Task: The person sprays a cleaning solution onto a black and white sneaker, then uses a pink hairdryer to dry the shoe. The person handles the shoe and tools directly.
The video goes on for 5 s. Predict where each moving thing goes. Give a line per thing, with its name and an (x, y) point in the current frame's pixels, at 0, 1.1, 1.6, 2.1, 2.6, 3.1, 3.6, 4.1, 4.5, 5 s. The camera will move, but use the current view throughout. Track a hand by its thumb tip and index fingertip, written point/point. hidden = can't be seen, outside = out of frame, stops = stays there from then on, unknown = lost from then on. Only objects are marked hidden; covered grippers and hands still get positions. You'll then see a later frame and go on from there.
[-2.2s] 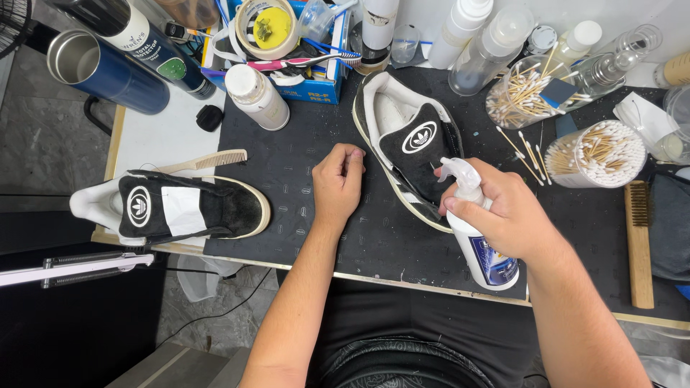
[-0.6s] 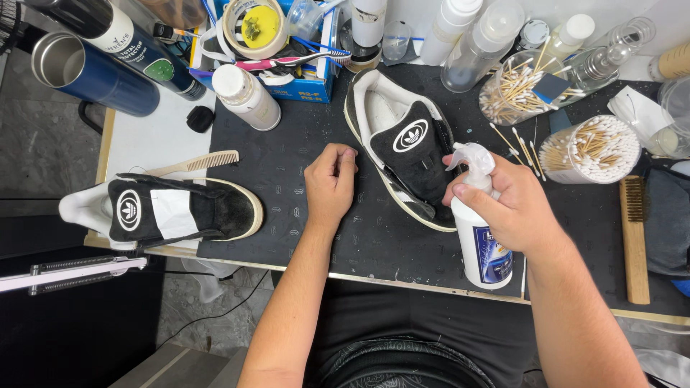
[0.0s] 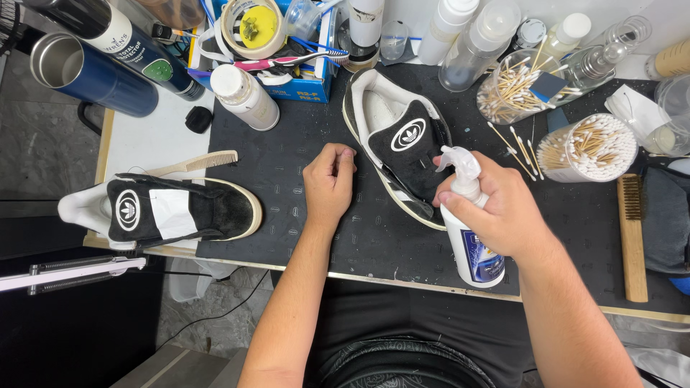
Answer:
white spray bottle with blue label: (471, 223) (472, 228) (464, 233) (462, 236) (463, 238) (486, 233) (545, 204) (552, 205) (538, 202) (530, 200)
left hand: (349, 149)/(352, 155) (411, 164)/(397, 139) (411, 165)/(401, 145) (413, 167)/(403, 146) (412, 171)/(405, 155) (412, 182)/(412, 166) (445, 235)/(444, 209) (398, 149)/(398, 144) (403, 124)/(407, 118) (412, 116)/(401, 100)
right hand: (446, 197)/(439, 167) (450, 207)/(447, 170) (435, 213)/(431, 183) (428, 221)/(425, 186) (431, 225)/(428, 189) (461, 214)/(457, 179) (544, 188)/(568, 153) (560, 195)/(592, 157) (533, 202)/(563, 150) (519, 203)/(556, 148)

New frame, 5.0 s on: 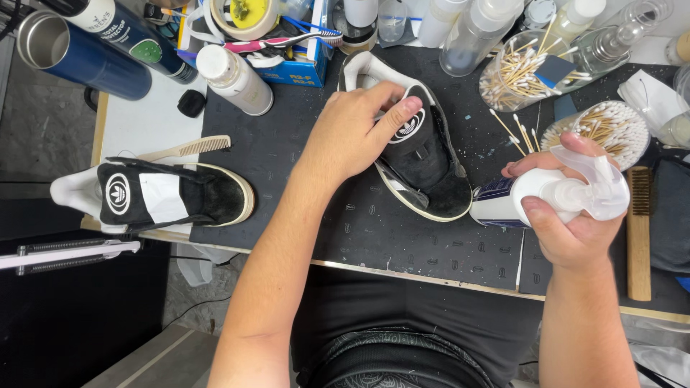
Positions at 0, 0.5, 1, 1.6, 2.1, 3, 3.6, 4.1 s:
white spray bottle with blue label: (536, 198) (509, 187) (478, 201) (472, 194) (481, 195) (498, 203) stops
left hand: (412, 105)/(402, 87) (346, 163)/(335, 125) (341, 151)/(343, 133) (338, 151)/(343, 132) (338, 151)/(344, 133) (398, 134)/(392, 92) (400, 137)/(420, 94) (401, 131)/(416, 76)
right hand: (524, 201)/(568, 143) (493, 176)/(501, 126) (453, 163)/(441, 133) (443, 153)/(433, 127) (457, 153)/(445, 126) (471, 189)/(472, 139) (473, 190)/(463, 148) (471, 182)/(463, 144)

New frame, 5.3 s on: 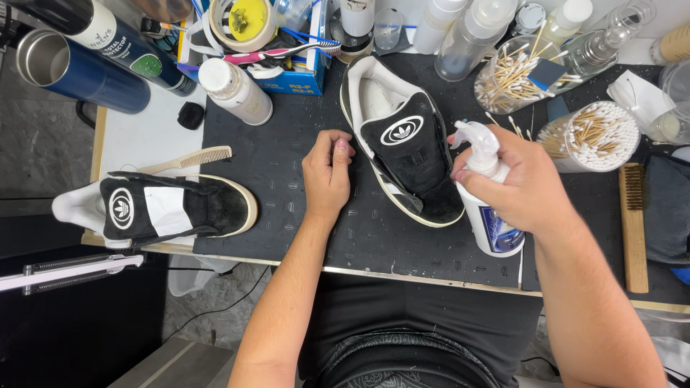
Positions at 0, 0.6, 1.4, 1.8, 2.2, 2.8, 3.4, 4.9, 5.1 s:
white spray bottle with blue label: (488, 196) (498, 229) (500, 252) (493, 252) (466, 231) (457, 230) (446, 237) (399, 213) (426, 220)
left hand: (343, 137)/(349, 140) (344, 139)/(350, 143) (344, 140)/(350, 145) (345, 141)/(351, 147) (348, 144)/(350, 148) (357, 168)/(349, 134) (390, 179)/(383, 132) (320, 153)/(329, 138) (320, 154)/(329, 138)
right hand: (461, 178)/(455, 148) (462, 214)/(456, 181) (466, 241)/(457, 204) (458, 242)/(449, 203) (434, 224)/(419, 188) (427, 205)/(418, 171) (419, 222)/(410, 180) (377, 211)/(381, 169) (392, 201)/(393, 164)

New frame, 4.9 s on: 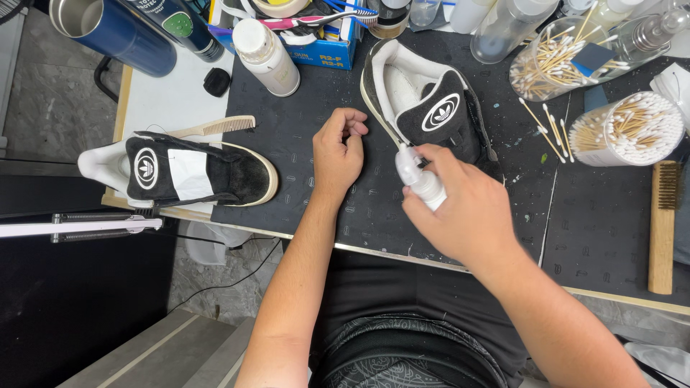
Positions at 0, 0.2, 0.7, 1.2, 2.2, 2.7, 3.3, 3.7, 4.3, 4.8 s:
white spray bottle with blue label: (433, 197) (461, 207) (466, 210) (479, 216) (512, 237) (521, 239) (519, 230) (533, 248) (542, 245) (527, 219)
right hand: (410, 194)/(419, 150) (427, 185)/(432, 147) (436, 187)/(434, 156) (449, 195)/(444, 167) (476, 217)/(468, 189) (484, 218)/(481, 189) (484, 207)/(478, 179) (491, 229)/(486, 202) (497, 222)/(500, 199) (492, 194)/(489, 168)

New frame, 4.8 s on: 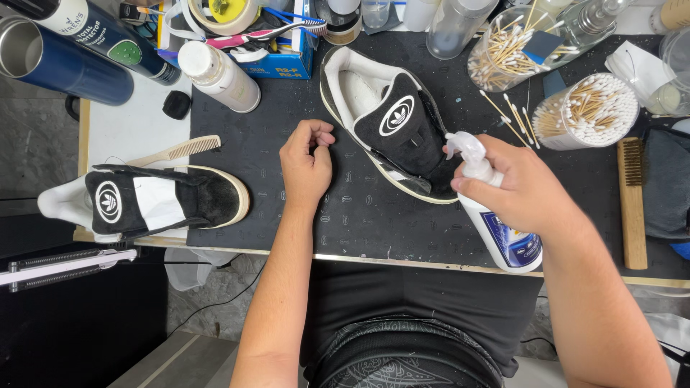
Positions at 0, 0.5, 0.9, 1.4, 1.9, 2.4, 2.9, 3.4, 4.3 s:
white spray bottle with blue label: (496, 209) (486, 191) (480, 184) (472, 183) (455, 197) (460, 208) (507, 226) (527, 246) (539, 248)
right hand: (459, 188)/(454, 161) (455, 167)/(448, 145) (451, 160)/(447, 150) (446, 163)/(439, 132) (428, 171)/(423, 142) (429, 190)/(420, 162) (470, 208)/(459, 183) (479, 232)/(474, 206) (502, 218)/(491, 190)

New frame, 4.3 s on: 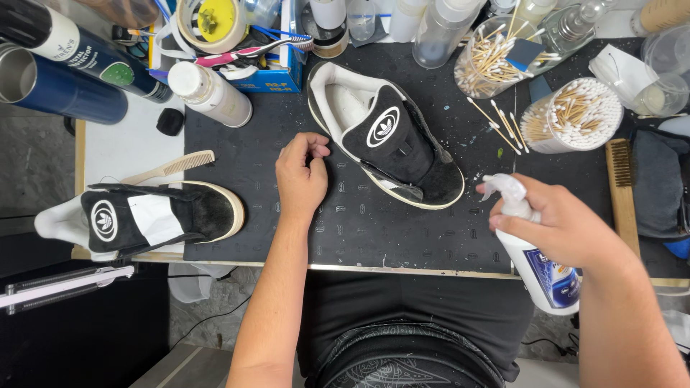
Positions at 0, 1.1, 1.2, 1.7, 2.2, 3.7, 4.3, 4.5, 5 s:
black and white sneaker with uncovered tongue: (385, 137) (385, 137) (385, 137) (385, 137) (385, 137) (374, 176) (382, 181) (376, 183) (368, 185)
white spray bottle with blue label: (534, 250) (467, 192) (471, 205) (470, 231) (564, 221) (659, 150) stops
pink and white hairdryer: hidden hidden hidden outside outside outside outside outside (526, 167)
left hand: (312, 158)/(323, 143) (311, 154)/(323, 142) (311, 155)/(323, 142) (308, 152)/(321, 140) (307, 149)/(322, 137) (364, 229)/(356, 223) (345, 226)/(334, 212) (340, 220)/(327, 207) (298, 214)/(281, 202)
right hand: (494, 222)/(483, 195) (432, 153)/(420, 138) (433, 170)/(423, 150) (420, 209)/(412, 181) (553, 193)/(577, 137) outside (682, 275)/outside (645, 290)/(687, 281) (522, 212)/(539, 198)

